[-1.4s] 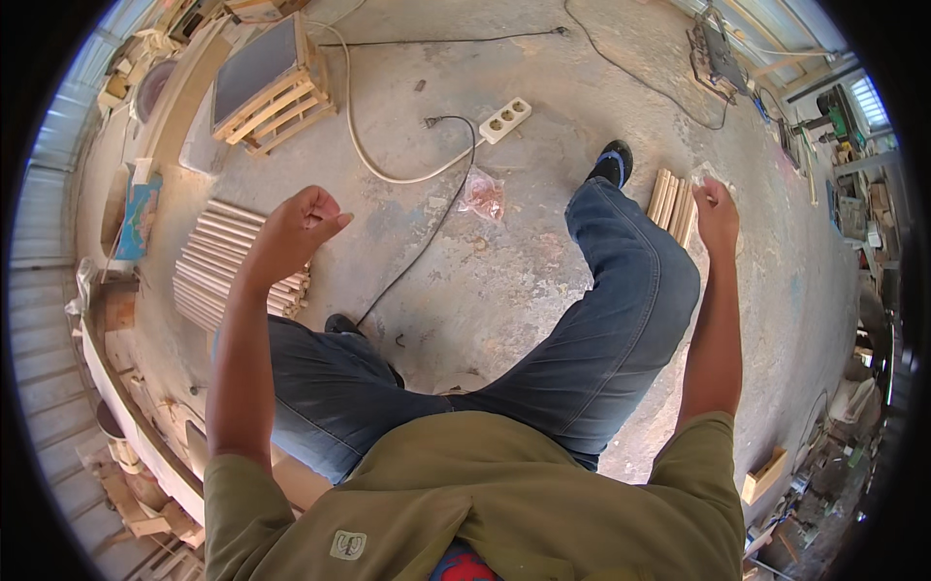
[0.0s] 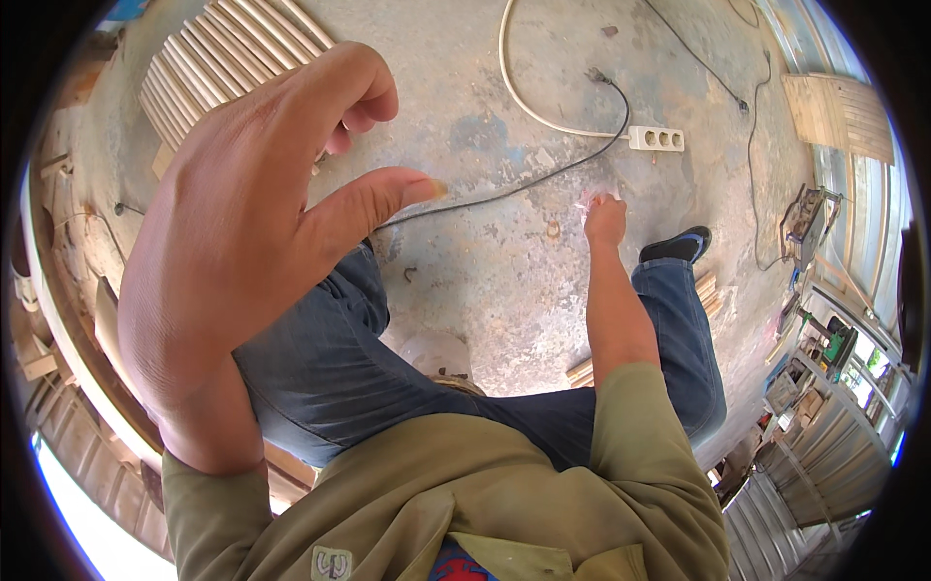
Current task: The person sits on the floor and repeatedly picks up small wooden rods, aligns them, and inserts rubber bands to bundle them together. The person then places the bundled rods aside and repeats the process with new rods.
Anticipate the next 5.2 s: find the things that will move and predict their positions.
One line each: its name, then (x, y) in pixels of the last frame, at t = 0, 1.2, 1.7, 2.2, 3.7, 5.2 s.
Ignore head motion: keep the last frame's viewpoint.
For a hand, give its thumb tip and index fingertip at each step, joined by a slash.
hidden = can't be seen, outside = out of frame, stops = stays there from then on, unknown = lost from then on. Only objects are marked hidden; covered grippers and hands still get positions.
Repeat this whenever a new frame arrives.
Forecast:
bundle of four wooden rods: hidden (306, 38) (306, 38) (297, 28) (290, 25) (639, 292)
left hand: (424, 199)/(369, 112) (201, 52)/(214, 57) (290, 131)/(258, 115) unknown
right hand: (597, 197)/(601, 201) (562, 233)/(559, 231) (392, 154)/(409, 125) (319, 124)/(366, 90) (354, 105)/(370, 95) (515, 233)/(526, 211)

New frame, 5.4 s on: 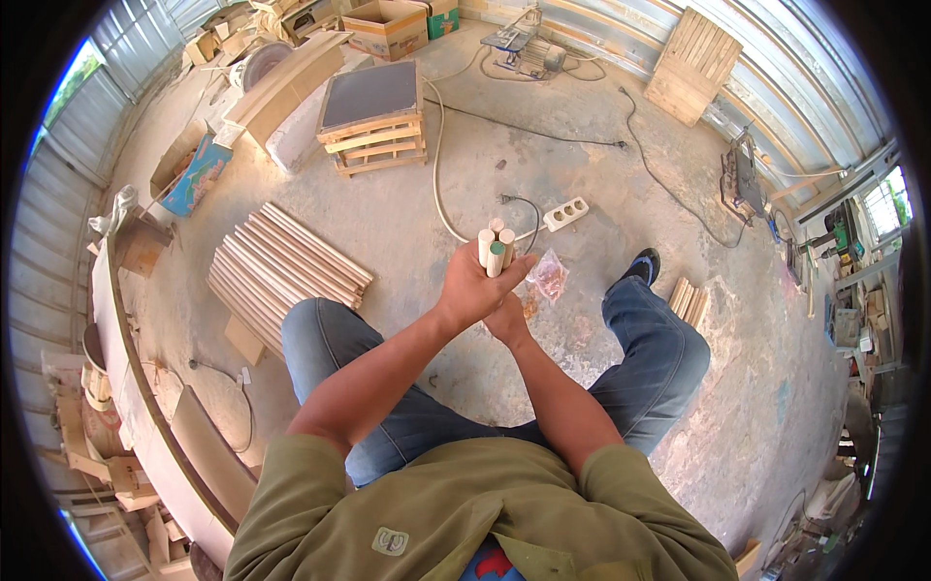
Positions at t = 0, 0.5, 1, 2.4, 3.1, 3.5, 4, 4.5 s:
bundle of four wooden rods: (495, 250) (456, 197) (451, 195) (422, 211) (462, 188) (473, 185) stops
thin rubber band: hidden hidden hidden hidden (519, 180) (508, 154) (513, 159) (510, 132)
left hand: (529, 259)/(514, 267) (485, 195)/(471, 207) (476, 195)/(466, 208) (467, 197)/(453, 209) (486, 188)/(474, 196) (494, 190)/(485, 190) stops
right hand: (472, 297)/(477, 286) (436, 249)/(437, 234) (434, 251)/(437, 241) (540, 294)/(546, 296) (521, 172)/(521, 162) (506, 148)/(508, 133) (509, 149)/(513, 144) (514, 128)/(513, 106)

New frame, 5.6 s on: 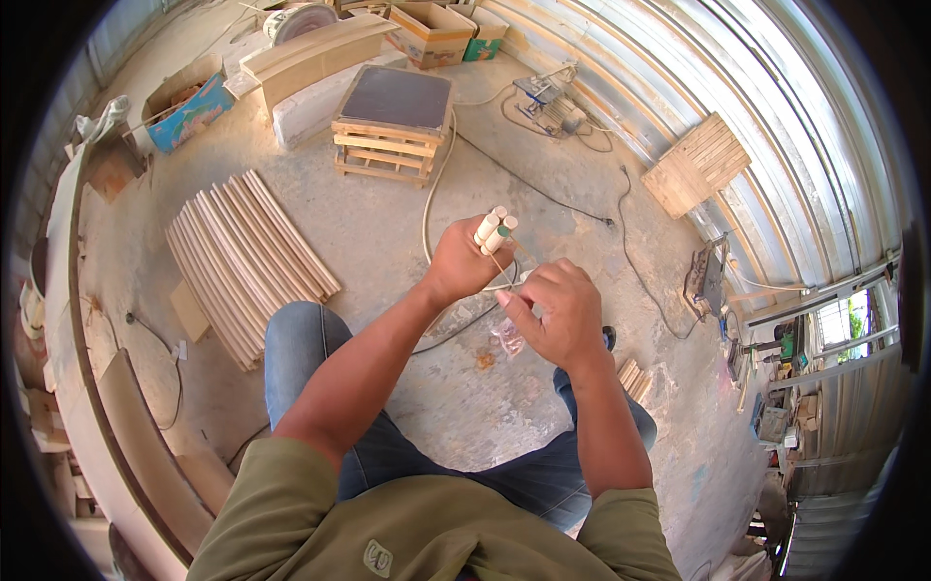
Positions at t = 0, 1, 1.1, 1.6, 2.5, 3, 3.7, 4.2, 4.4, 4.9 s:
bundle of four wooden rods: (493, 232) (508, 264) (510, 268) (520, 284) (524, 287) (488, 236) (507, 257) (494, 262) (470, 240) (472, 258)
thin rubber band: (502, 272) (533, 303) (493, 235) (551, 270) (521, 261) (502, 293) (539, 272) (491, 219) (476, 203) (480, 172)
left hand: (511, 249)/(505, 243) (518, 277)/(514, 270) (531, 290)/(530, 279) (533, 298)/(524, 282) (538, 302)/(534, 286) (505, 255)/(497, 247) (524, 270)/(516, 256) (512, 269)/(504, 260) (501, 241)/(491, 238) (564, 227)/(526, 228)
right hand: (505, 298)/(530, 302) (511, 309)/(569, 227) (484, 280)/(509, 199) (569, 257)/(544, 250) (532, 251)/(519, 235) (510, 339)/(521, 342) (523, 270)/(609, 203) (485, 235)/(503, 195) (449, 299)/(500, 245) (426, 332)/(436, 336)

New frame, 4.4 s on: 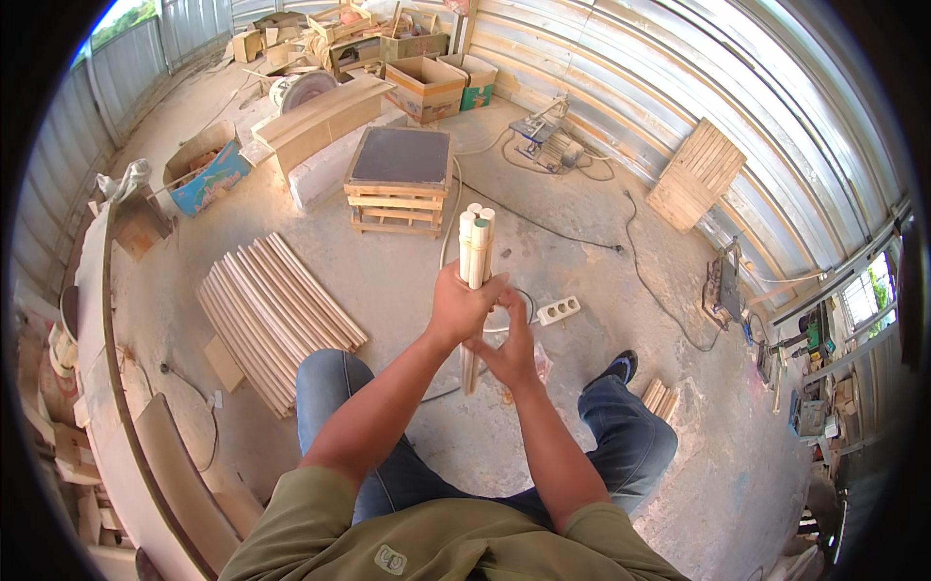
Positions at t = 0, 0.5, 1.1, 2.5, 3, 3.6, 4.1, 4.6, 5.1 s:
bundle of four wooden rods: (474, 283) (473, 299) (500, 281) (519, 306) (505, 297) (490, 275) (469, 286) (453, 288) (471, 294)
thin rubber band: (476, 250) (471, 222) (502, 192) hidden hidden hidden hidden hidden hidden
left hand: (502, 281)/(493, 280) (537, 261)/(507, 267) (571, 277)/(544, 288) (519, 330)/(518, 317) (507, 326)/(506, 312) (499, 305)/(494, 284) (497, 289)/(484, 300) (490, 293)/(482, 302) (500, 298)/(488, 308)
right hand: (461, 338)/(503, 284) (444, 369)/(454, 373) (461, 366)/(469, 369) (539, 311)/(604, 249) (480, 284)/(494, 296) (456, 272)/(468, 277) (548, 257)/(539, 252) (509, 385)/(519, 381) (517, 342)/(519, 344)

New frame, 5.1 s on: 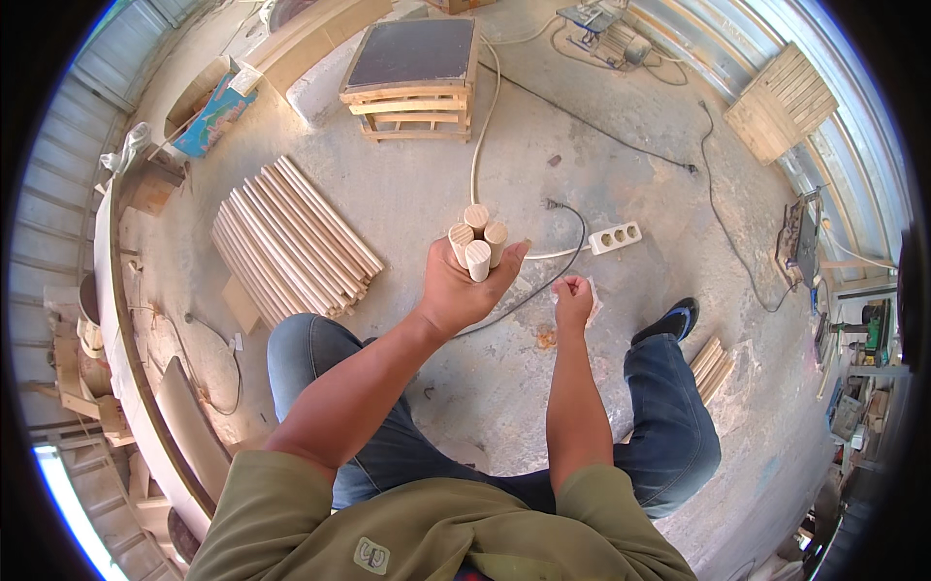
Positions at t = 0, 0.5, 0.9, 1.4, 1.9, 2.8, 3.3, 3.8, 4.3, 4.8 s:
bundle of four wooden rods: (476, 244) (465, 212) (494, 236) (496, 236) (497, 248) (506, 247) (501, 237) (506, 232) (470, 199) (521, 253)
thin rubber band: (561, 286) (566, 210) (537, 197) (538, 233) (536, 236) (564, 226) (584, 219) (528, 284) (474, 344) (582, 251)
left hand: (520, 251)/(499, 265) (509, 213)/(491, 223) (529, 239)/(508, 248) (534, 249)/(526, 234) (528, 258)/(523, 253) (532, 266)/(525, 256) (525, 251)/(521, 237) (533, 252)/(527, 238) (505, 214)/(491, 212) (548, 264)/(534, 258)
right hand: (559, 277)/(561, 278) (575, 201)/(574, 184) (551, 188)/(551, 171) (544, 217)/(551, 209) (546, 232)/(548, 223) (448, 260)/(478, 226) (559, 218)/(575, 186) (472, 276)/(505, 222) (485, 478)/(524, 488) (603, 239)/(618, 185)

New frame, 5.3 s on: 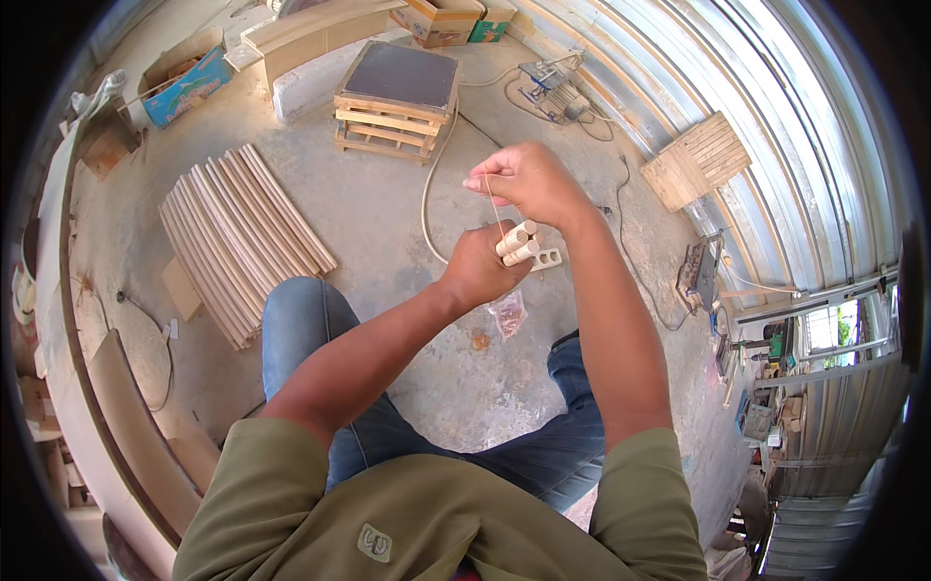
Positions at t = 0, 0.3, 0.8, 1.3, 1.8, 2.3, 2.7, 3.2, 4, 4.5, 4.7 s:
bundle of four wooden rods: (516, 244) (527, 249) (507, 245) (498, 227) (487, 226) (486, 230) (482, 226) (487, 246) (487, 258) (457, 251) (404, 203)
thin rubber band: (493, 206) (552, 239) (532, 230) (509, 231) (531, 259) (547, 230) hidden hidden hidden hidden hidden
left hand: (531, 260)/(527, 246) (532, 262)/(524, 249) (535, 260)/(532, 239) (512, 247)/(511, 234) (510, 244)/(496, 242) (513, 245)/(505, 240) (512, 240)/(510, 227) (506, 266)/(502, 248) (587, 159)/(556, 156) (534, 34)/(516, 50) unknown
right hand: (469, 191)/(483, 178) (563, 223)/(541, 219) (513, 249)/(510, 210) (530, 231)/(550, 252) (573, 281)/(580, 248) (543, 230)/(606, 190) (507, 219)/(525, 130) (506, 194)/(527, 182) (435, 337)/(443, 330) (428, 346)/(449, 326) (463, 344)/(487, 333)

